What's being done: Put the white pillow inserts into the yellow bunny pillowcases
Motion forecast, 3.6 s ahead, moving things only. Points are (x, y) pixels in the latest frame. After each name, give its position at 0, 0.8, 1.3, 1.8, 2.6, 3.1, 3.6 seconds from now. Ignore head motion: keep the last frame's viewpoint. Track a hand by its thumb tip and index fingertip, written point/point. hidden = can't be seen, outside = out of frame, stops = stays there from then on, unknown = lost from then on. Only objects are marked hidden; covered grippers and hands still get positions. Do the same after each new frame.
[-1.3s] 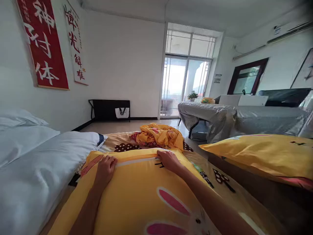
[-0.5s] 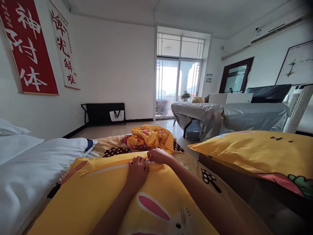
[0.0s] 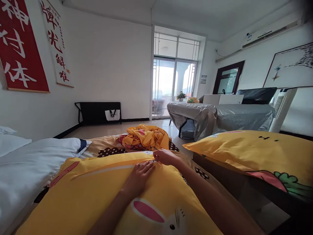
pillow in yellow bunny pillowcase: (115, 195) (115, 193) (115, 192) (114, 187) (112, 191) (110, 191) (111, 187)
left hand: (143, 178)/(156, 167) (154, 173)/(158, 168) (153, 170)/(158, 162) (157, 161)/(158, 164) (158, 162)/(158, 164) (157, 161)/(156, 163) (152, 166)/(154, 167)
right hand: (158, 158)/(157, 161) (162, 161)/(161, 163) (163, 160)/(163, 162) (161, 167)/(161, 172) (161, 163)/(164, 166) (169, 160)/(168, 163) (163, 166)/(159, 167)

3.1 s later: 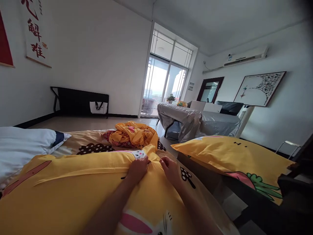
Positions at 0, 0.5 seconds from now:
left hand: (148, 161)/(147, 163) (143, 165)/(145, 166)
right hand: (160, 160)/(159, 163) (154, 166)/(150, 166)

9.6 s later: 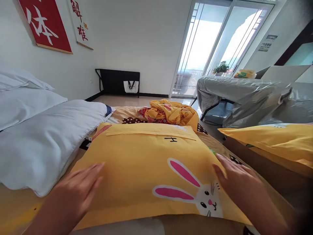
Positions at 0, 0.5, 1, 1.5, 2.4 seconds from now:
left hand: (98, 179)/(108, 160) (136, 133)/(135, 128) stops
right hand: (215, 168)/(213, 157) (174, 136)/(174, 130) (200, 149)/(198, 144) (232, 193)/(227, 178) unknown

